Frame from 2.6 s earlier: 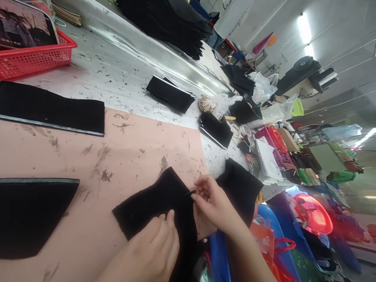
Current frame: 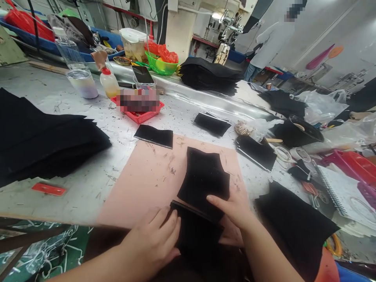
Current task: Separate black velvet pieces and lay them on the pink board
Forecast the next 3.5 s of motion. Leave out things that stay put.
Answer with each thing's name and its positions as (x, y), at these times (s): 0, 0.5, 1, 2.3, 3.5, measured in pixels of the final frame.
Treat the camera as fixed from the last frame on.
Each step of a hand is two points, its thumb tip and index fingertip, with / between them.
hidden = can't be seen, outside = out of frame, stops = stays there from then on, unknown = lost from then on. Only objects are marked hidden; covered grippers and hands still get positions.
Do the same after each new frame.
large black velvet panel: (203, 190) (200, 191) (198, 191) (198, 192) (195, 194)
small black velvet piece: (196, 231) (198, 235) (199, 237) (204, 245) (205, 254)
left hand: (181, 243)/(181, 220) (180, 245)/(181, 222) (181, 245)/(181, 221) (188, 262)/(198, 223) (210, 277)/(221, 235)
right hand: (208, 194)/(206, 178) (203, 196)/(200, 179) (201, 199)/(196, 185) (216, 213)/(211, 193) (222, 212)/(219, 200)

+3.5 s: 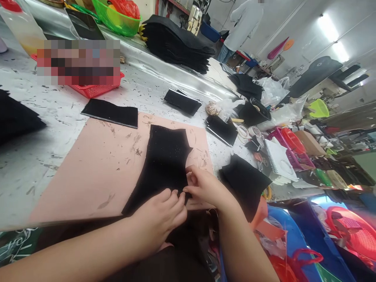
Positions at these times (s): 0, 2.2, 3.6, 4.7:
small black velvet piece: hidden (217, 123) (187, 166) (184, 172)
left hand: (176, 245)/(187, 208) (119, 137)/(130, 127) (169, 172)/(162, 169) (164, 180)/(158, 175)
right hand: (188, 188)/(185, 179) (205, 126)/(207, 123) (192, 140)/(194, 136) (169, 185)/(161, 187)

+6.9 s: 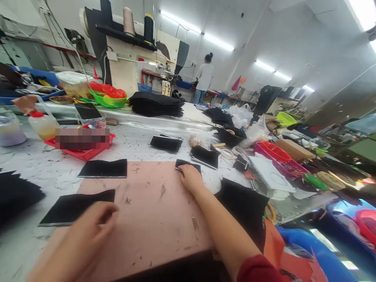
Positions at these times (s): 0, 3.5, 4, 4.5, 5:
small black velvet piece: (188, 166) hidden hidden (49, 261) (49, 261)
stack of taped black velvet pieces: (166, 143) (162, 146) (162, 157) stops
small black velvet piece: hidden hidden hidden (157, 172) (171, 250)
right hand: (178, 170)/(179, 167) (157, 144)/(159, 141) (147, 160)/(146, 155) (153, 165)/(146, 167) (172, 229)/(169, 233)

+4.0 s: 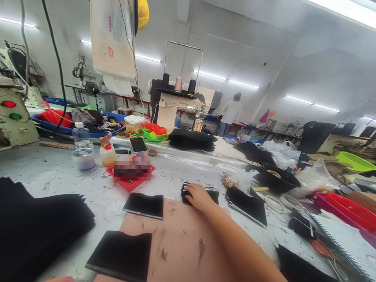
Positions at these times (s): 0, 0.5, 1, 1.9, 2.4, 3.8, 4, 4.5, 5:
small black velvet piece: (144, 205) (144, 205) (144, 205) (144, 205) (144, 205) (144, 205) (144, 205) (150, 206) (221, 262)
small black velvet piece: hidden (199, 216) outside outside outside (228, 259) (219, 233) (212, 217) (212, 217)
right hand: (185, 195)/(184, 189) (197, 206)/(189, 207) outside outside outside outside/(314, 270) outside/(307, 261) outside unknown

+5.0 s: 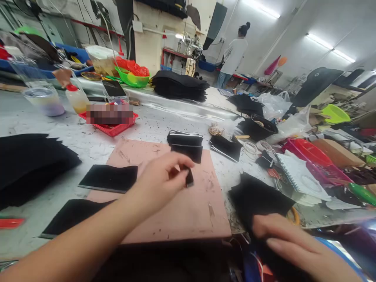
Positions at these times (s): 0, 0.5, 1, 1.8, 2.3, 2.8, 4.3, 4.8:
small black velvet piece: (183, 176) (188, 200) (187, 200) (186, 201) (185, 199) (187, 197) (184, 197) (234, 179)
large black velvet panel: (232, 228) (206, 270) (209, 266) (206, 254) (210, 253) (210, 239) (198, 232) (260, 203)
left hand: (183, 173)/(188, 170) (161, 229)/(168, 231) (163, 252)/(182, 240) (172, 248)/(185, 235) (183, 236)/(193, 222) (187, 227)/(197, 214) (187, 166)/(188, 166) (175, 161)/(179, 162)

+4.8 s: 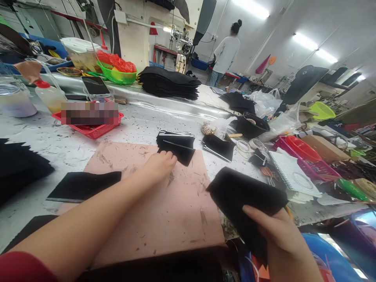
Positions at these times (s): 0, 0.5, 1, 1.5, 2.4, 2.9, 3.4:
small black velvet piece: (226, 185) (222, 171) (176, 172) (174, 171) (175, 169) stops
small black velvet piece: (177, 152) (178, 207) (174, 251) (173, 253) (177, 250) (180, 248) (181, 252)
large black velvet panel: (254, 210) (247, 199) (171, 202) (170, 201) (170, 196) stops
left hand: (163, 165)/(168, 166) (162, 209)/(167, 212) (158, 278)/(157, 241) (158, 280)/(155, 240) (166, 280)/(166, 238) outside/(176, 238) outside/(189, 238)
right hand: (244, 206)/(240, 190) (224, 182)/(227, 173) (172, 208)/(171, 189) (171, 209)/(170, 191) (171, 210)/(171, 196) (190, 209)/(185, 189) (190, 207)/(184, 192)

